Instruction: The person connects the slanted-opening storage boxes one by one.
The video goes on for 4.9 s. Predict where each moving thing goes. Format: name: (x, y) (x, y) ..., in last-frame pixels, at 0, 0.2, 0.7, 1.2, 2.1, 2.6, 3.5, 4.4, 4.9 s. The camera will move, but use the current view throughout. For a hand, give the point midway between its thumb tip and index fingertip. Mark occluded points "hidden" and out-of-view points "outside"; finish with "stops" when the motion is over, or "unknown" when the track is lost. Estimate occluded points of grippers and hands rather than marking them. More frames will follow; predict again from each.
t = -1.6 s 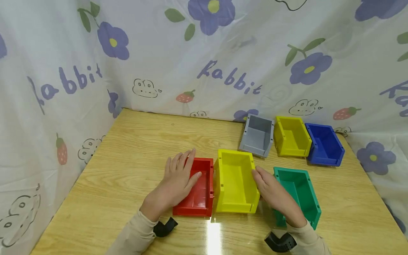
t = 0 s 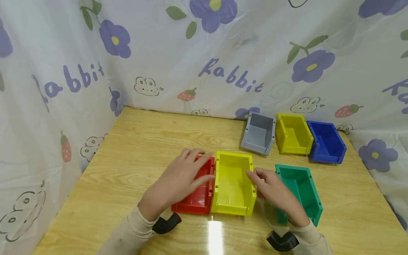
red storage box: (194, 185) (196, 185) (196, 185) (194, 182) (193, 182) (192, 183) (160, 184) stops
yellow storage box: (234, 183) (233, 185) (228, 190) (226, 187) (226, 187) (226, 187) (228, 188) (202, 188) (199, 188)
green storage box: (298, 193) (298, 193) (298, 193) (298, 193) (270, 181) (268, 183) (272, 185) (242, 191) (238, 191)
left hand: (203, 165) (215, 174) (210, 178) (209, 177) (207, 173) (207, 174) (232, 170) (225, 175) (219, 176)
right hand: (244, 178) (243, 180) (237, 183) unknown

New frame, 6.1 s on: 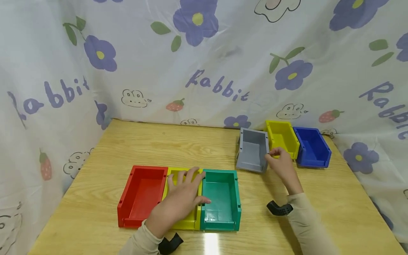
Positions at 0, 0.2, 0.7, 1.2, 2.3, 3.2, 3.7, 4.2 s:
yellow storage box: (183, 198) (182, 198) (183, 199) (184, 200) (183, 197) (173, 195) stops
green storage box: (221, 200) (221, 200) (221, 200) (221, 200) (221, 200) (209, 197) (204, 196) (203, 195)
gray storage box: (252, 150) (261, 166) (269, 177) (265, 189) (260, 190) (249, 199) stops
yellow storage box: (282, 138) (282, 138) (282, 138) (282, 138) (282, 138) (282, 138) (284, 139) (284, 159)
left hand: (203, 186) (202, 185) (202, 184) (202, 183) (203, 180) (229, 188) (224, 185) (224, 184)
right hand: (261, 155) (268, 163) (270, 171) (268, 179) (265, 182) (261, 177) (273, 152) (285, 154)

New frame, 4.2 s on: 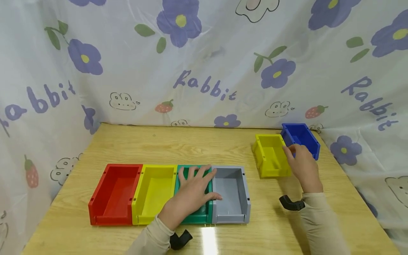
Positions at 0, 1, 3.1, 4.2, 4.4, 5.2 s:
green storage box: (193, 194) (188, 191) (178, 192) stops
gray storage box: (230, 194) (230, 194) (218, 193) (217, 193) (216, 193) (212, 191)
yellow storage box: (272, 155) (265, 179) (253, 194) (253, 194) (253, 194) hidden
blue storage box: (301, 139) (301, 139) (300, 158) (295, 189) (294, 189) hidden
left hand: (214, 182) (207, 177) (235, 180) stops
right hand: (274, 151) (264, 172) (305, 152) (292, 175) (295, 174) unknown

